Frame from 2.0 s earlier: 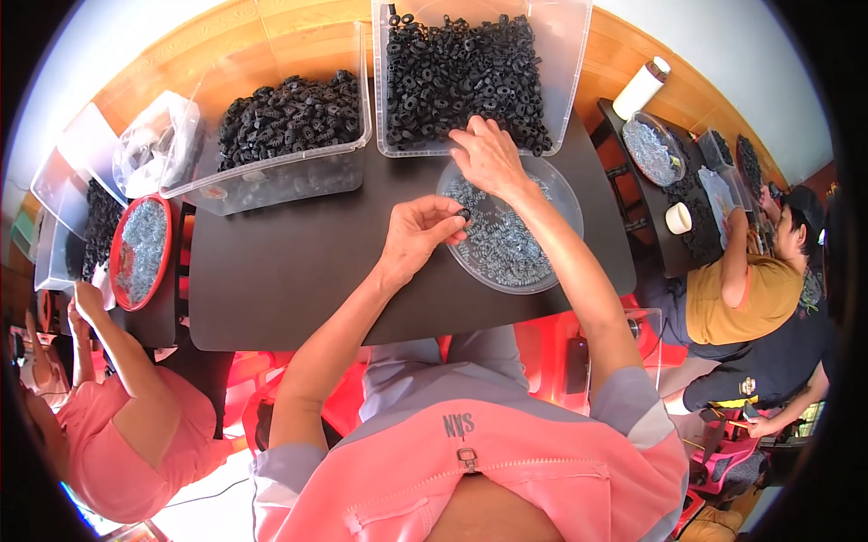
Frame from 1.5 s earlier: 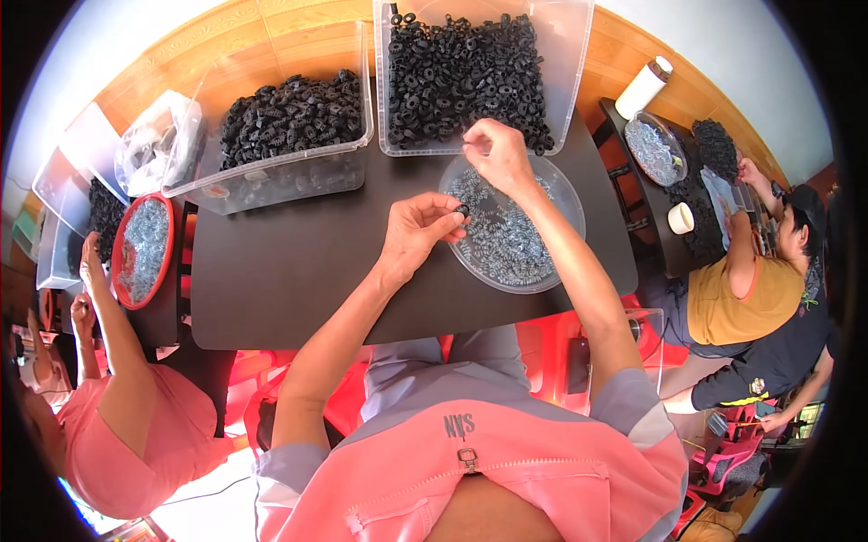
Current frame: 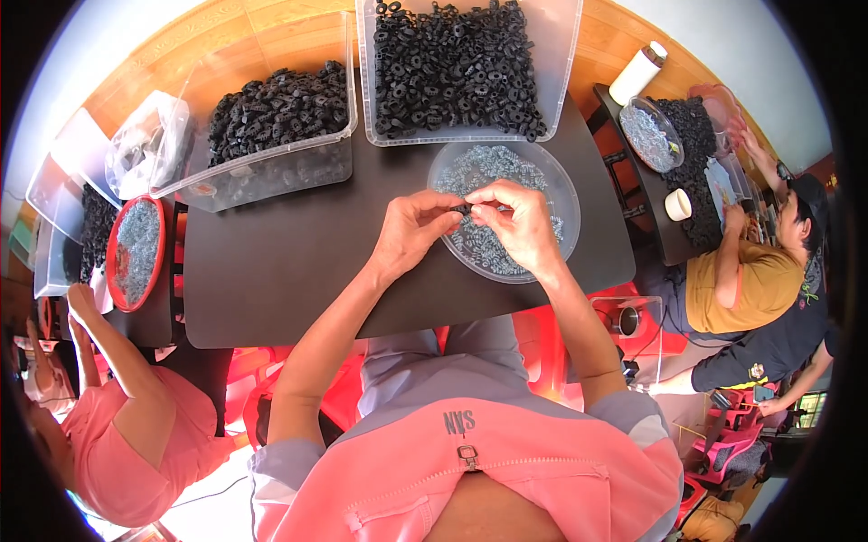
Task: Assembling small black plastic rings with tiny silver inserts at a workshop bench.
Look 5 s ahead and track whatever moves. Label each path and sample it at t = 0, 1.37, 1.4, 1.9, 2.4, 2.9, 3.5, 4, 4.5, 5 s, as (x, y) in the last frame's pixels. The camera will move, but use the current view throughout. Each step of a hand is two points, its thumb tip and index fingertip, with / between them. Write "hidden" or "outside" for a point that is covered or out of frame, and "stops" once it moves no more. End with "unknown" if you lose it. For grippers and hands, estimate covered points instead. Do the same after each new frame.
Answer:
left hand: (457, 215)/(461, 203) (445, 210)/(448, 207) (445, 209)/(448, 206) (449, 205)/(454, 203) (450, 210)/(456, 211) (449, 210)/(456, 213) (302, 98)/(288, 65) (431, 136)/(432, 118) (440, 138)/(440, 123) (447, 141)/(446, 121)
right hand: (476, 208)/(471, 199) (453, 219)/(446, 198) (453, 219)/(445, 198) (452, 217)/(458, 183) (459, 221)/(463, 189) (460, 228)/(471, 189) (529, 210)/(531, 203) (492, 180)/(494, 176) (508, 180)/(501, 181) (516, 197)/(515, 192)

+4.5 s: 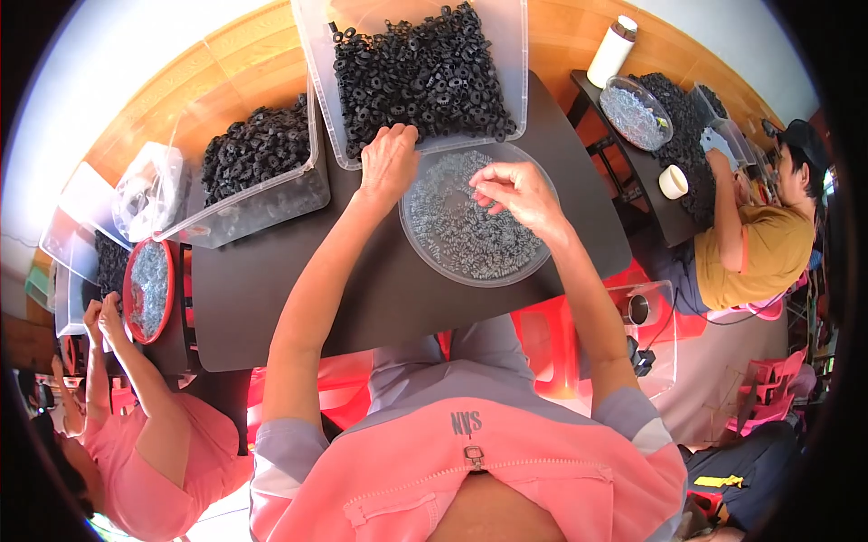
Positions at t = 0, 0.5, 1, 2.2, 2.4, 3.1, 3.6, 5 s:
black plastic ring: hidden hidden (436, 183) (442, 235) (443, 235) (445, 237) (441, 228) (444, 230)
tiny silver metal insert: (472, 187) (485, 197) (484, 206) (447, 230) (448, 230) (447, 234) hidden hidden
black plastic ring: hidden hidden hidden hidden hidden hidden (425, 127) (457, 224)
left hand: (413, 153)/(410, 138) (421, 154)/(417, 135) (431, 187)/(435, 177) (447, 246)/(448, 231) (446, 245)/(445, 232) (447, 246)/(446, 235) (445, 238)/(442, 225) (444, 235)/(450, 222)
right hand: (479, 184)/(474, 187) (491, 201)/(490, 195) (488, 207)/(483, 203) (453, 231)/(450, 225) (453, 228)/(449, 223) (450, 234)/(448, 226) (428, 133)/(424, 122) (463, 225)/(458, 218)

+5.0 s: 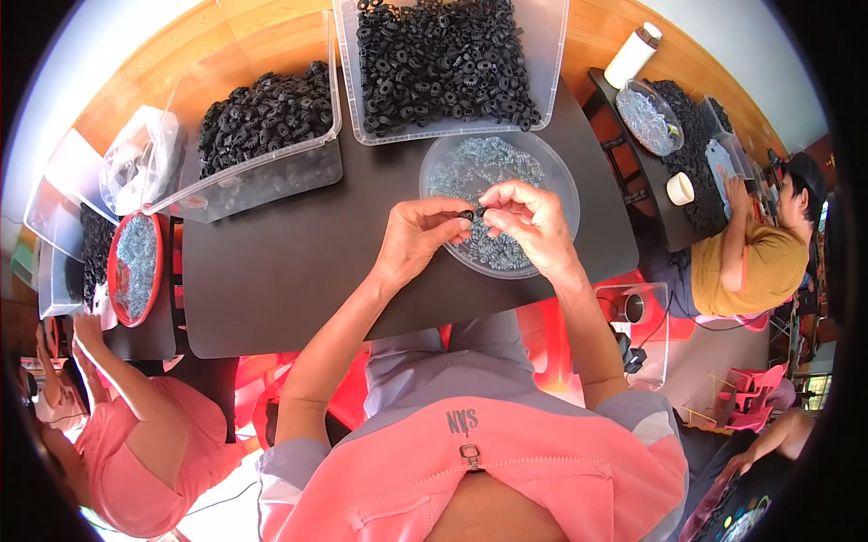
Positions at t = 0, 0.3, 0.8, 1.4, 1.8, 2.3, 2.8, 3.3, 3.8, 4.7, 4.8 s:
black plastic ring: hidden hidden hidden hidden hidden hidden hidden hidden hidden (444, 173) (456, 195)
left hand: (465, 222)/(472, 208) (464, 224)/(468, 211) (462, 225)/(465, 215) (455, 218)/(454, 213) (459, 214)/(459, 211) (461, 216)/(467, 218) (463, 223)/(464, 219) (224, 114)/(197, 91) (395, 147)/(395, 130) (435, 175)/(441, 164) (450, 197)/(455, 187)
right hand: (488, 212)/(482, 204) (484, 217)/(480, 208) (477, 212)/(476, 209) (461, 228)/(457, 202) (460, 224)/(459, 194) (471, 226)/(480, 199) (470, 229)/(480, 207) (521, 216)/(527, 207) (507, 185)/(504, 178) (516, 193)/(512, 186) (508, 203)/(504, 196)

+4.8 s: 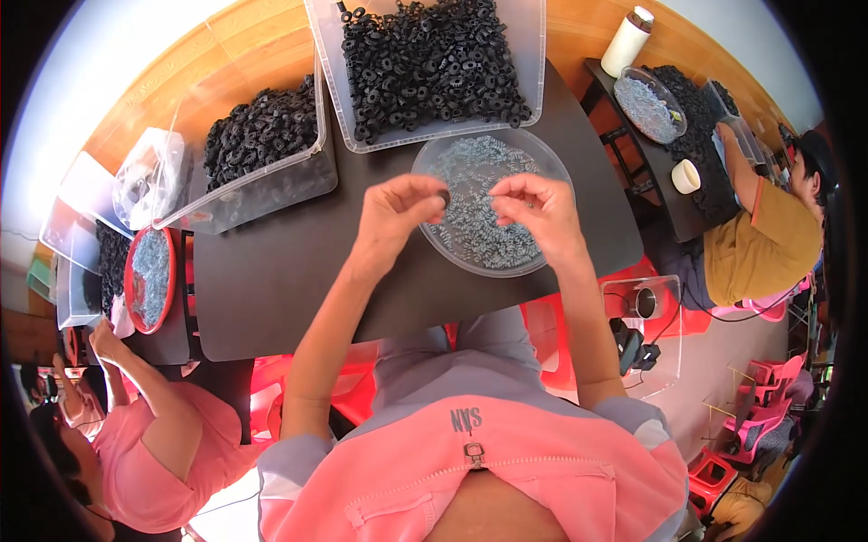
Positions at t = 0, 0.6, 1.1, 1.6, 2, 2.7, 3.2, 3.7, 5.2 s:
black plastic ring: (443, 196) (454, 234) (420, 196) (408, 195) (409, 196) (413, 206) (412, 209) (428, 218) (426, 220)
tiny silver metal insert: (491, 198) (462, 231) hidden hidden hidden hidden hidden hidden hidden
black plastic ring: hidden hidden hidden hidden (434, 104) (458, 216) (463, 214) (443, 216) (426, 219)
left hand: (438, 199)/(443, 188) (454, 241)/(455, 225) (421, 206)/(418, 194) (410, 202)/(406, 193) (411, 203)/(408, 194) (415, 213)/(412, 204) (415, 215)/(412, 206) (429, 226)/(427, 215) (426, 230)/(424, 218)
right hand: (495, 201)/(491, 194) (468, 234)/(465, 225) (466, 171)/(462, 163) (428, 105)/(432, 107) (436, 111)/(442, 104) (490, 189)/(488, 185) (470, 218)/(465, 211) (455, 216)/(449, 209) (437, 233)/(431, 216)

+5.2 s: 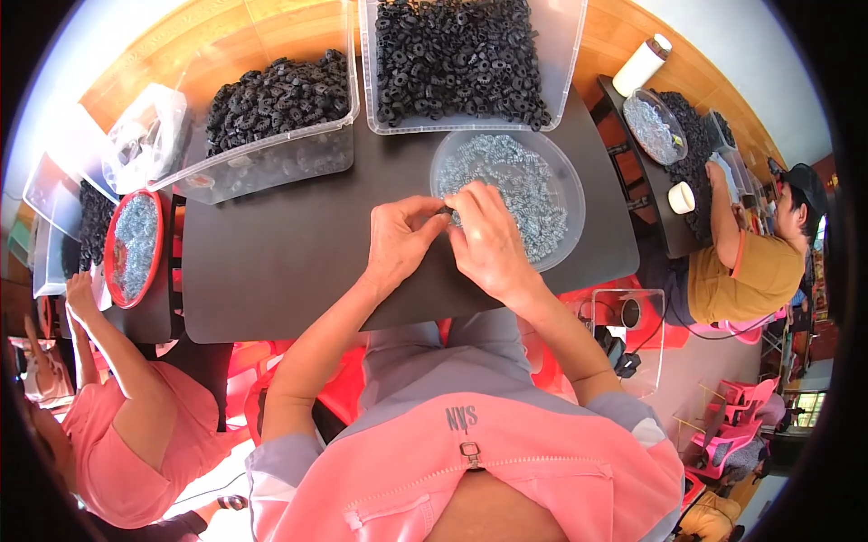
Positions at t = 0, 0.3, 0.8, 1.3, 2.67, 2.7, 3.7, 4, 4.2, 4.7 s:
tiny silver metal insert: hidden hidden hidden hidden hidden hidden (502, 197) (507, 191) (564, 155) (521, 166)
left hand: (442, 220)/(439, 209) (437, 214)/(437, 206) (441, 212)/(443, 205) (443, 212)/(448, 210) (404, 118)/(404, 106) (411, 118)/(413, 107) (448, 180)/(448, 170) (451, 191)/(450, 184) (450, 192)/(450, 185) (455, 197)/(458, 185)
right hand: (456, 224)/(455, 206) (447, 225)/(443, 195) (447, 219)/(447, 183) (454, 221)/(457, 190) (495, 218)/(496, 205) (493, 219)/(494, 206) (505, 201)/(506, 193) (514, 193)/(513, 184) (557, 163)/(564, 153) (523, 173)/(525, 165)

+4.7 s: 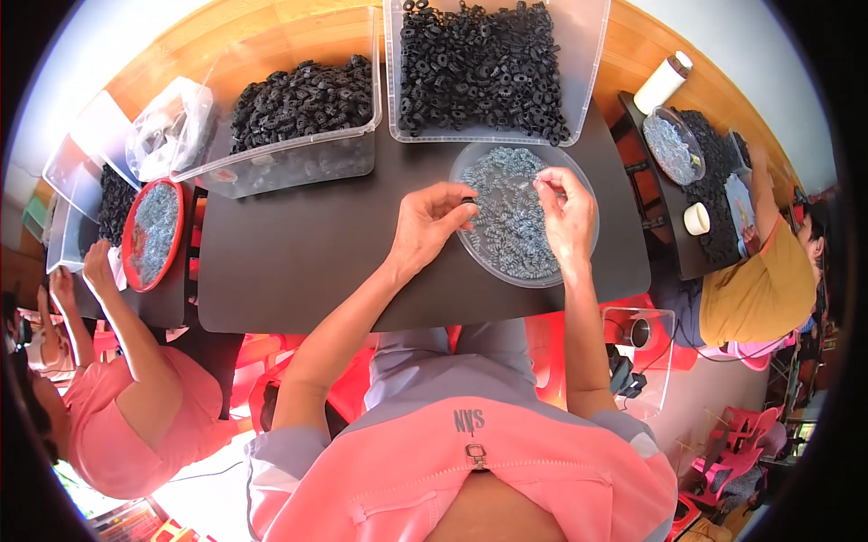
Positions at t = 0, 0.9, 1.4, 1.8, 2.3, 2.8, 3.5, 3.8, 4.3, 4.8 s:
black plastic ring: (468, 201) (475, 220) (478, 215) (477, 214) (477, 213) (471, 204) (475, 215) (477, 218) (470, 208) (398, 163)
tiny silver metal insert: (537, 179) (484, 218) hidden hidden hidden hidden hidden hidden hidden hidden
black plastic ring: hidden hidden hidden hidden (491, 98) (487, 191) (482, 212) (481, 216) (473, 208) (401, 163)
left hand: (470, 207)/(473, 195) (478, 228)/(480, 212) (478, 224)/(476, 210) (480, 223)/(477, 207) (479, 223)/(476, 208) (474, 214)/(477, 197) (476, 222)/(479, 210) (475, 224)/(479, 214) (470, 215)/(468, 210) (469, 213)/(469, 211)
right hand: (538, 186)/(541, 179) (490, 221)/(491, 212) (498, 163)/(499, 159) (479, 117)/(477, 108) (491, 102)/(492, 98) (494, 193)/(487, 181) (490, 210)/(486, 202) (490, 212)/(491, 210) (475, 223)/(472, 200) (471, 224)/(467, 203)

